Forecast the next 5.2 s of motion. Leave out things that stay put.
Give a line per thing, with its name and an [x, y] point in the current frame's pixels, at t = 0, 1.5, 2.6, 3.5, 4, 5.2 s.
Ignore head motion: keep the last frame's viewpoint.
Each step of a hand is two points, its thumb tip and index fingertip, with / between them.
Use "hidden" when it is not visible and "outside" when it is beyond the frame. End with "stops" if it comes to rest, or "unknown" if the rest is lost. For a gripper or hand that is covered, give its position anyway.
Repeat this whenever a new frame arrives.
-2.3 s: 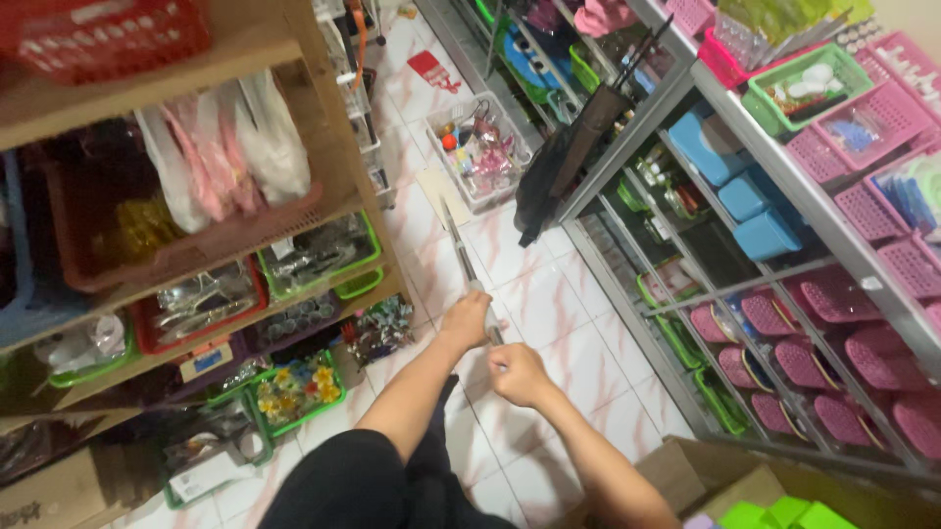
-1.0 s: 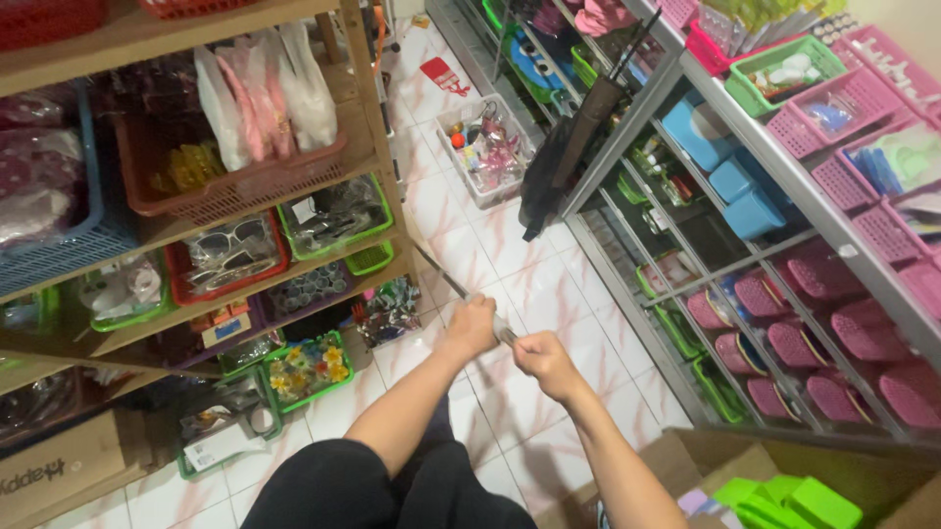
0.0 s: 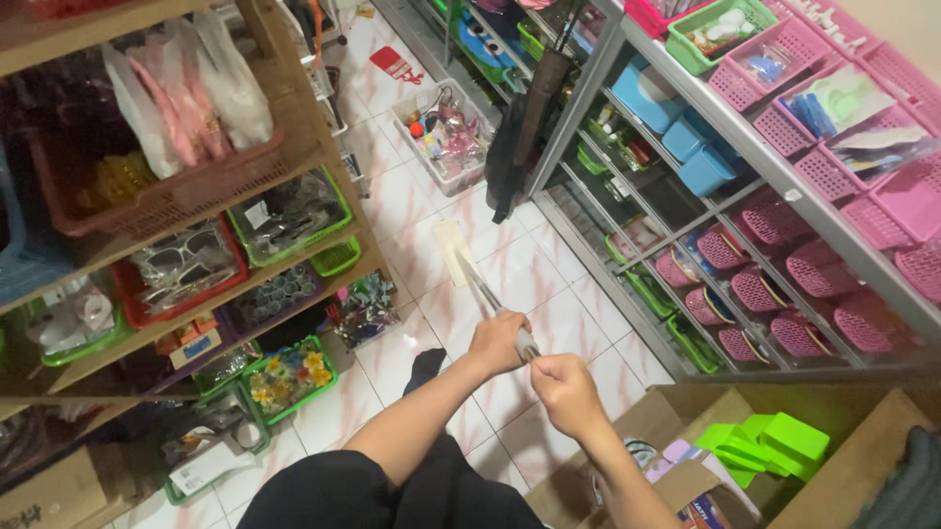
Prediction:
flat mop with metal handle and cream head: [487, 295] [531, 287] [522, 275] [419, 217] [465, 250] [433, 221]
left hand: [531, 345]/[524, 330] [552, 334]/[548, 324] [546, 325]/[542, 311] [453, 262]/[450, 254] [500, 307]/[500, 298] [465, 278]/[474, 270]
right hand: [535, 378]/[548, 395] [552, 355]/[556, 377] [550, 339]/[556, 362] [466, 286]/[467, 301] [522, 341]/[526, 356] [523, 282]/[524, 297]

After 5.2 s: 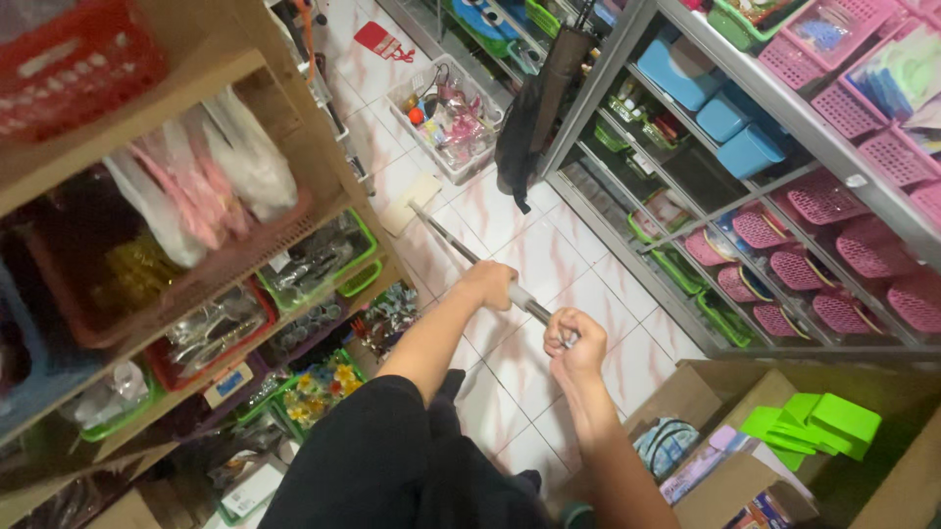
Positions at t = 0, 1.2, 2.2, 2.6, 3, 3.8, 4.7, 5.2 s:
flat mop with metal handle and cream head: [465, 251] [513, 312] [550, 350] [531, 325] [477, 248] [546, 344] [445, 238] [498, 288]
left hand: [501, 304]/[508, 293] [566, 354]/[565, 344] [608, 388]/[608, 370] [577, 364]/[576, 353] [509, 284]/[511, 280] [594, 386]/[596, 374] [483, 267]/[485, 261] [533, 319]/[536, 308]
right hand: [569, 316]/[573, 331] [657, 406]/[662, 414] [735, 457]/[742, 464] [674, 437]/[674, 440] [562, 327]/[563, 335] [708, 458]/[716, 468] [548, 285]/[548, 300] [609, 353]/[615, 369]

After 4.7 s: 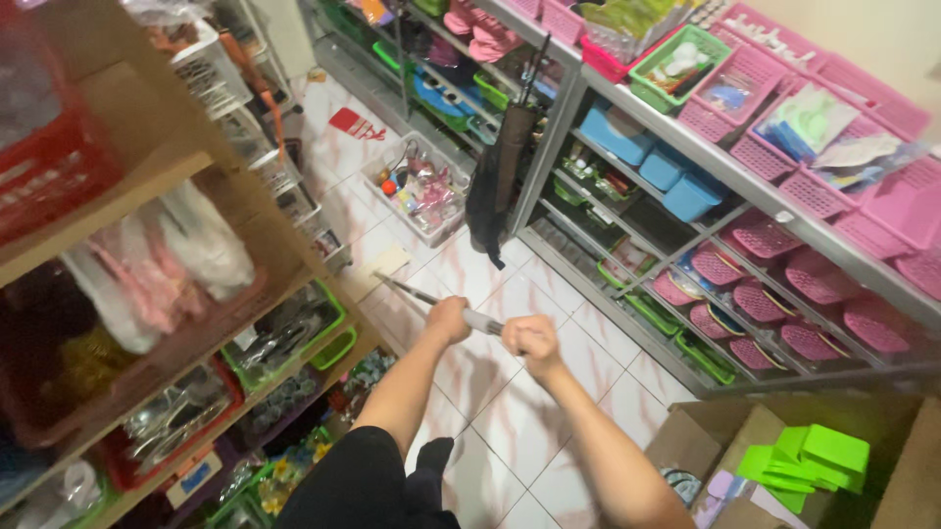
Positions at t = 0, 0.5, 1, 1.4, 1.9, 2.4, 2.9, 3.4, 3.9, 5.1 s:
flat mop with metal handle and cream head: [422, 295] [475, 342] [480, 342] [440, 272] [458, 356] [412, 528] [434, 417] [435, 380] outside [361, 429]
left hand: [465, 322]/[467, 315] [515, 372]/[518, 361] [517, 369]/[520, 361] [470, 310]/[472, 303] [487, 403]/[492, 394] outside [441, 458]/[450, 448] [423, 429]/[438, 414] outside [370, 474]/[377, 464]
right hand: [519, 337]/[521, 352] [582, 404]/[591, 421] [578, 408]/[582, 424] [511, 343]/[513, 352] [516, 475]/[518, 491] outside outside [370, 480]/[365, 492] outside outside

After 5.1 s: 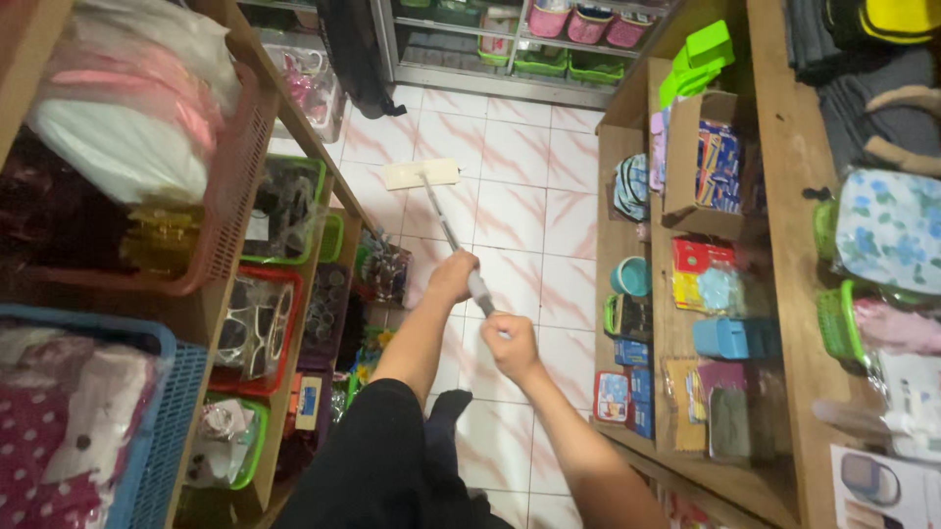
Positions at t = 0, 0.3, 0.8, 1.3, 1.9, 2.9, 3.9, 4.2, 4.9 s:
flat mop with metal handle and cream head: [448, 235] [443, 250] [470, 330] [503, 391] [501, 215] outside [535, 340] [553, 428] outside
left hand: [477, 278]/[475, 270] [487, 289]/[475, 288] [521, 363]/[506, 358] [558, 429]/[535, 422] [515, 274]/[511, 244] outside [530, 404]/[540, 367] [552, 470]/[563, 460] outside
right hand: [485, 326]/[490, 338] [489, 348]/[501, 361] [513, 448]/[529, 463] [558, 521]/outside [499, 296]/[503, 307] outside [522, 452]/[522, 461] outside outside

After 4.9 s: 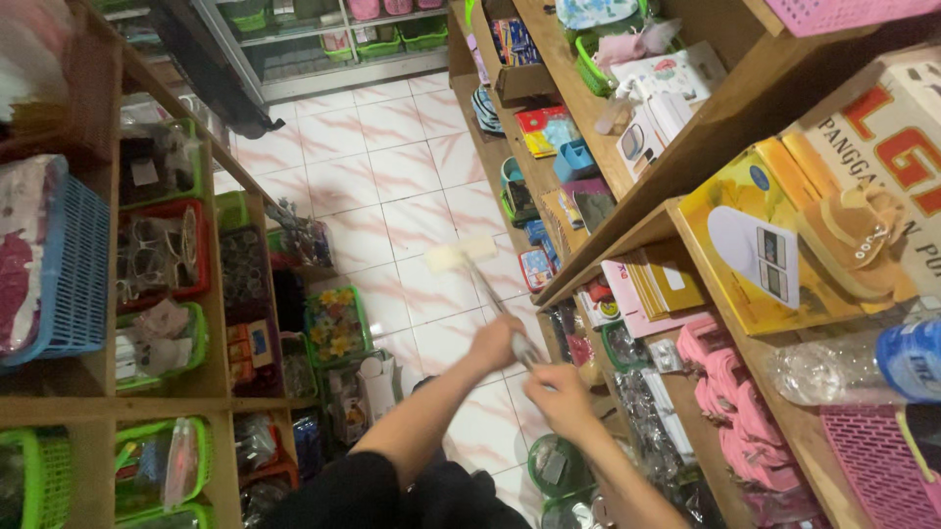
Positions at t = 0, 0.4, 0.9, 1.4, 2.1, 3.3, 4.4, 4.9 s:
flat mop with metal handle and cream head: [493, 298] [510, 308] [531, 280] [487, 143] [499, 173] [514, 199] [467, 99] [454, 75]
left hand: [523, 350]/[522, 335] [540, 364]/[539, 347] [575, 335]/[569, 320] [515, 194]/[512, 184] [515, 226]/[521, 213] [556, 253]/[550, 240] [497, 154]/[498, 147] [480, 127]/[477, 110]
right hand: [526, 384]/[537, 393] [556, 401]/[567, 413] [591, 355]/[601, 371] [512, 197]/[519, 206] [521, 244]/[525, 255] [567, 236]/[588, 253] [500, 138]/[518, 146] [467, 124]/[481, 132]

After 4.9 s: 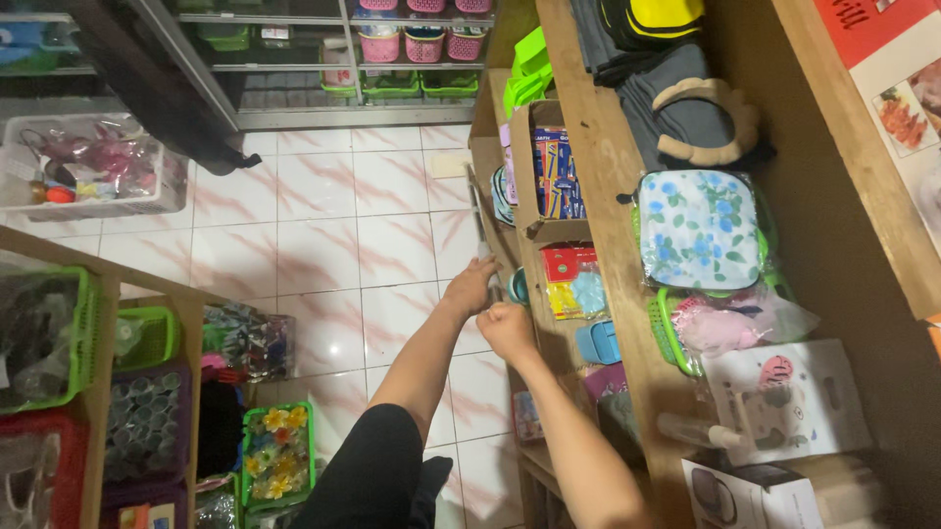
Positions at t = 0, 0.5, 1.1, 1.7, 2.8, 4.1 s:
flat mop with metal handle and cream head: [479, 228] [485, 290] outside outside [372, 338] outside
left hand: [498, 294]/[499, 267] [492, 356]/[504, 333] outside outside [412, 388]/[413, 356] outside
right hand: [483, 315]/[499, 330] [500, 406]/[518, 424] outside outside [384, 449]/[395, 462] outside

